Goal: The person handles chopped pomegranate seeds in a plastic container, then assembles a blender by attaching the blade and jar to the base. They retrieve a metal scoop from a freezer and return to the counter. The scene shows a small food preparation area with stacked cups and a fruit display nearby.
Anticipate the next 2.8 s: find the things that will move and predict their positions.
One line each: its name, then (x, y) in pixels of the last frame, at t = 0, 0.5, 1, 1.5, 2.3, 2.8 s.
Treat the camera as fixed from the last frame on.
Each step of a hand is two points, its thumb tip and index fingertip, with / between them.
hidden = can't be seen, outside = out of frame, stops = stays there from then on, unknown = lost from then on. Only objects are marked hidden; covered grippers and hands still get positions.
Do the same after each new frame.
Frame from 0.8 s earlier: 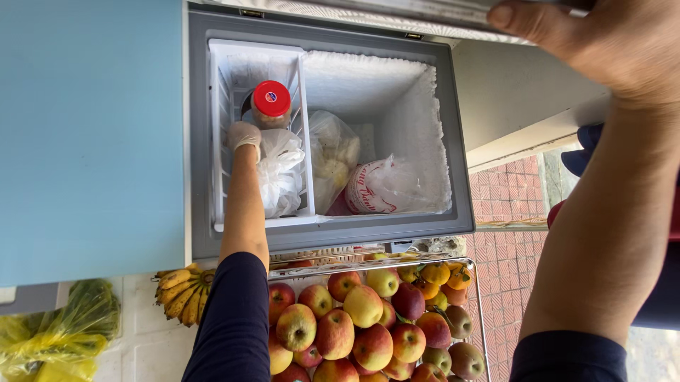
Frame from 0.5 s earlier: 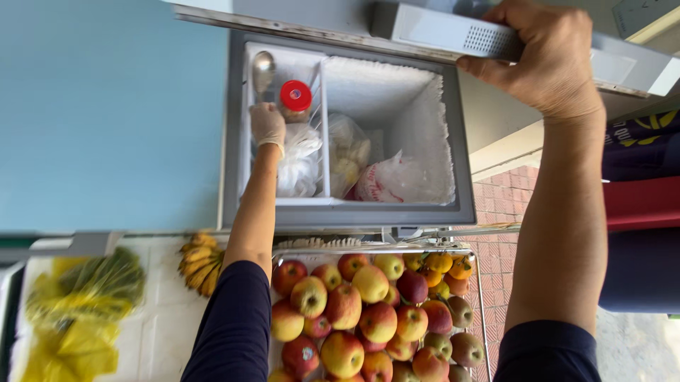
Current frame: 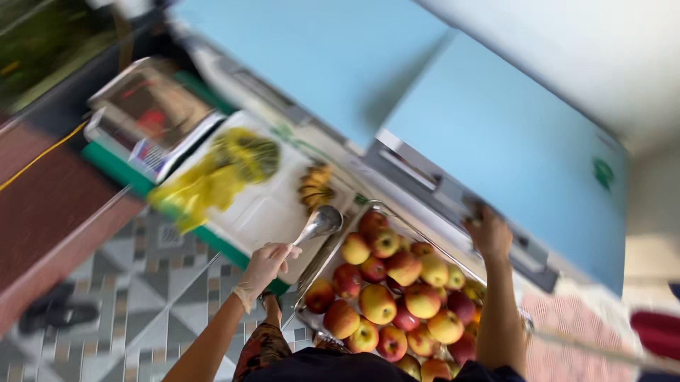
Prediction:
metal scoop: (317, 226) outside outside outside hidden hidden
light blue freezer lid with grey handle: (505, 154) (236, 95) hidden hidden hidden hidden
left hand: (289, 245)/(298, 252) outside outside outside unknown
right hand: (460, 220)/(474, 205) (263, 232)/(263, 216) outside outside unknown

